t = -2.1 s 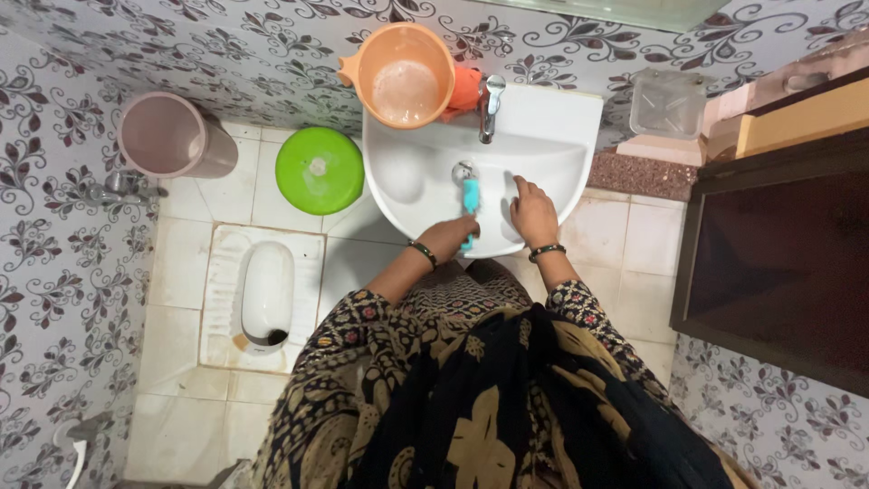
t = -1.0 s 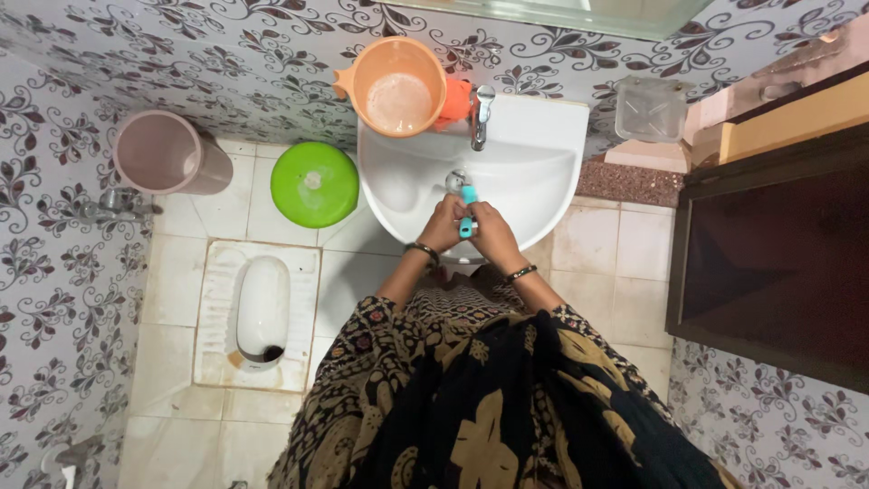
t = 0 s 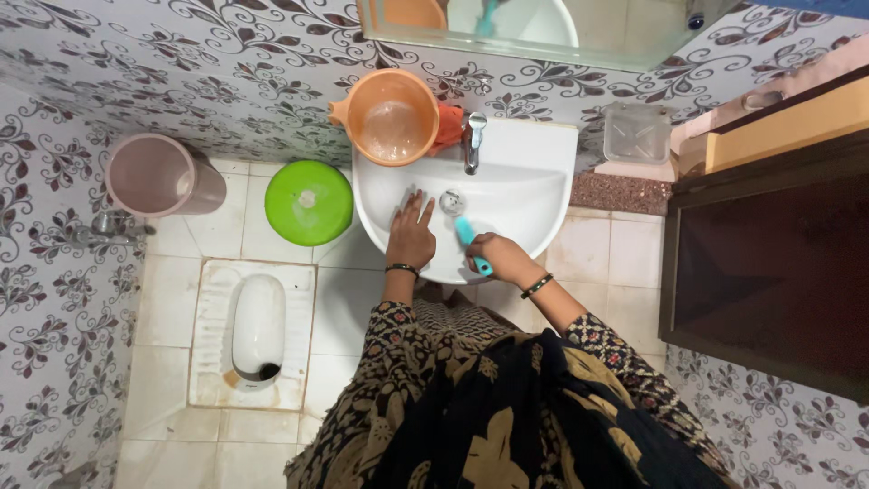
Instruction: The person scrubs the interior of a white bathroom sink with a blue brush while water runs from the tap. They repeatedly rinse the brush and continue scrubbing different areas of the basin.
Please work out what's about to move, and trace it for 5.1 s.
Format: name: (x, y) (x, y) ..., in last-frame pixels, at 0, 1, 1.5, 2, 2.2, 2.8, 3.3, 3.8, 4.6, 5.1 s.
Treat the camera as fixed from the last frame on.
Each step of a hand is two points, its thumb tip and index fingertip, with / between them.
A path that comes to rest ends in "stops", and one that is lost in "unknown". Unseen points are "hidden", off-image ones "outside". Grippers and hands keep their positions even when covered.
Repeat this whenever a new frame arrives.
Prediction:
turquoise scrub brush: (474, 247) (470, 247) (483, 223) (505, 220) (456, 254) (506, 224) (470, 253) (496, 226) (498, 220) (472, 250)
right hand: (480, 259)/(474, 254) (478, 258)/(475, 253) (479, 245)/(475, 237) (503, 239)/(502, 231) (463, 264)/(459, 252) (494, 243)/(496, 238) (480, 266)/(472, 256) (483, 242)/(483, 237) (491, 244)/(488, 238) (470, 260)/(471, 252)

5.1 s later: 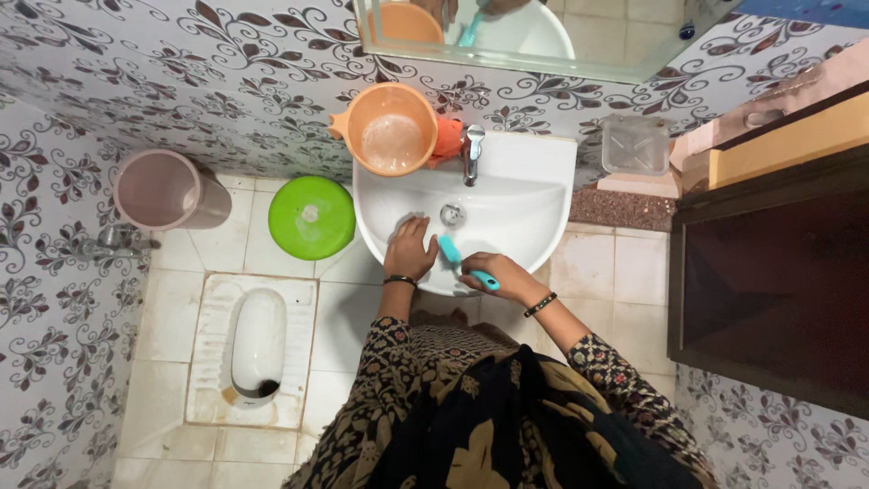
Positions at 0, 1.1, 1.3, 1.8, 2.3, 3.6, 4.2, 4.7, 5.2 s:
turquoise scrub brush: (467, 266) (464, 269) (497, 236) (464, 267) (489, 246) (468, 267) (500, 241) (471, 267) (488, 257)
left hand: (434, 238)/(426, 220) (434, 239)/(427, 222) (435, 239)/(428, 221) (434, 238)/(427, 222) (433, 238)/(426, 221) (434, 240)/(427, 223) (434, 241)/(428, 224) (435, 239)/(428, 223) (480, 236)/(496, 230)
right hand: (465, 276)/(467, 269) (467, 281)/(467, 274) (484, 256)/(488, 251) (473, 278)/(469, 270) (478, 264)/(478, 259) (472, 283)/(470, 271) (499, 262)/(492, 260) (472, 281)/(471, 270) (477, 268)/(479, 261)

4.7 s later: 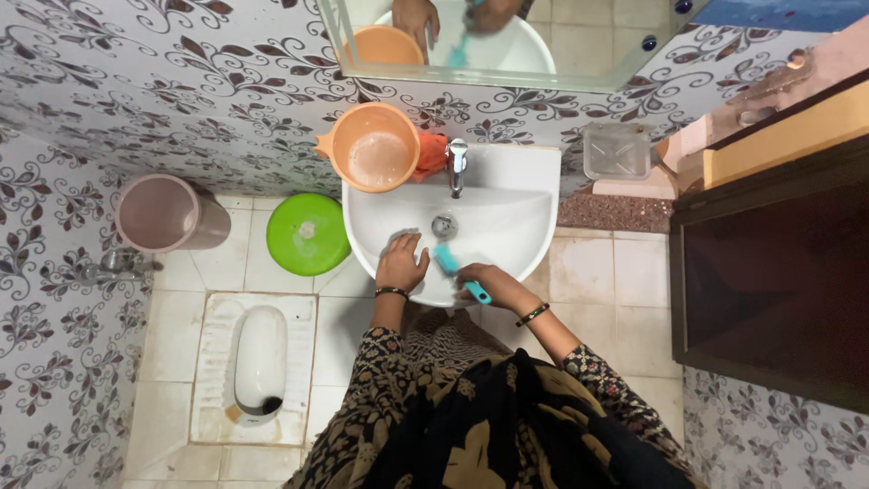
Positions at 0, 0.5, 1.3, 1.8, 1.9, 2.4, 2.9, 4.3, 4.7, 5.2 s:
turquoise scrub brush: (462, 276) (479, 265) (482, 250) (453, 266) (476, 249) (466, 263) (466, 269) (492, 248) (495, 256) (471, 271)
left hand: (425, 250)/(418, 235) (464, 245)/(480, 239) outside outside outside (430, 250)/(424, 224) (430, 261)/(424, 229) stops
right hand: (464, 290)/(462, 280) (468, 277)/(470, 270) (468, 273)/(476, 267) (451, 288)/(455, 279) (454, 271)/(466, 265) (468, 277)/(466, 274) (470, 280)/(467, 274) (486, 273)/(481, 271) (492, 277)/(486, 270) (472, 284)/(473, 281)

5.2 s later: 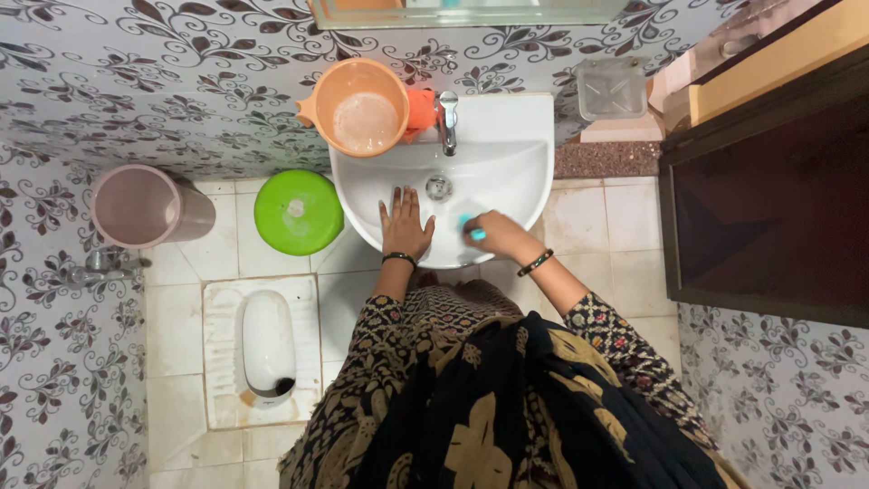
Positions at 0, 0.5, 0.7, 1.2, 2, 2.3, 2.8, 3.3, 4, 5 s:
turquoise scrub brush: (471, 228) (489, 218) (475, 225) (480, 207) (432, 230) (470, 215) (449, 234) (447, 204) (481, 215) (508, 203)
left hand: (433, 218)/(413, 190) (433, 218)/(414, 190) (433, 221)/(414, 192) (425, 208)/(408, 185) (421, 205)/(404, 182) (423, 205)/(404, 184) (422, 206)/(404, 185) (415, 205)/(401, 179) (425, 207)/(410, 185) (427, 208)/(415, 187)
right hand: (474, 240)/(474, 238) (486, 232)/(483, 226) (476, 237)/(471, 232) (481, 225)/(474, 215) (443, 232)/(427, 223) (462, 240)/(468, 231) (454, 243)/(450, 236) (452, 217)/(440, 209) (484, 231)/(477, 228) (506, 220)/(500, 213)

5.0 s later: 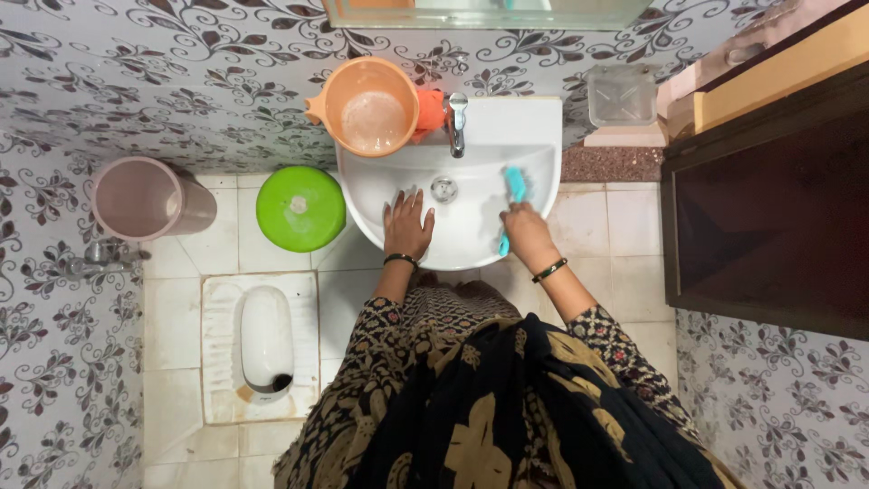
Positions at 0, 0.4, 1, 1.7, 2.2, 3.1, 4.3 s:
turquoise scrub brush: (512, 211) (496, 225) (487, 217) (443, 210) (460, 215) (494, 224) (505, 210)
right hand: (509, 228)/(504, 220) (483, 250)/(492, 240) (492, 233)/(484, 232) (450, 223)/(439, 220) (456, 236)/(456, 224) (489, 240)/(488, 233) (494, 227)/(494, 226)

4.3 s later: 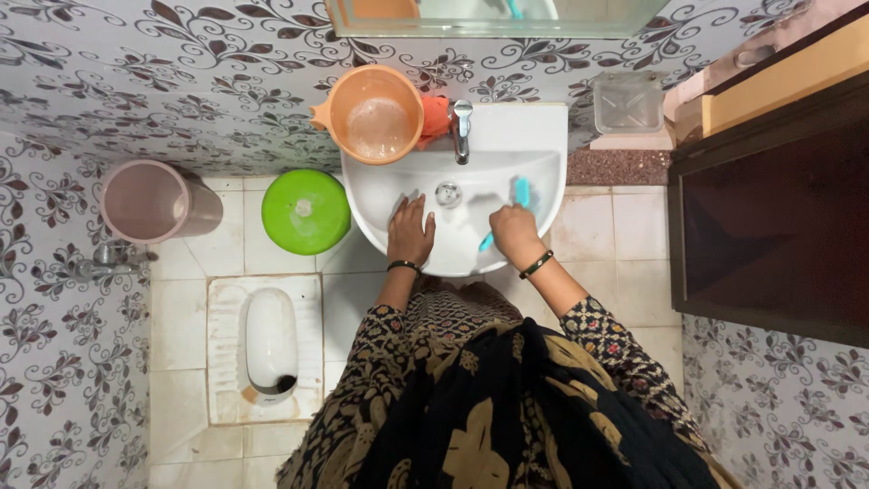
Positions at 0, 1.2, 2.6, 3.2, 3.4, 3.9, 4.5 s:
turquoise scrub brush: (509, 215) (434, 222) (492, 170) (504, 160) (485, 184) (514, 157) (514, 152)
left hand: (431, 216)/(422, 197) (424, 217)/(420, 193) (495, 189)/(499, 159) (498, 182)/(500, 151) (499, 183)/(501, 154) (498, 188)/(499, 159) (496, 190)/(499, 162)
right hand: (498, 232)/(498, 231) (444, 236)/(433, 227) (493, 189)/(491, 177) (501, 181)/(498, 165) (497, 187)/(490, 173) (507, 175)/(507, 163) (506, 173)/(504, 158)

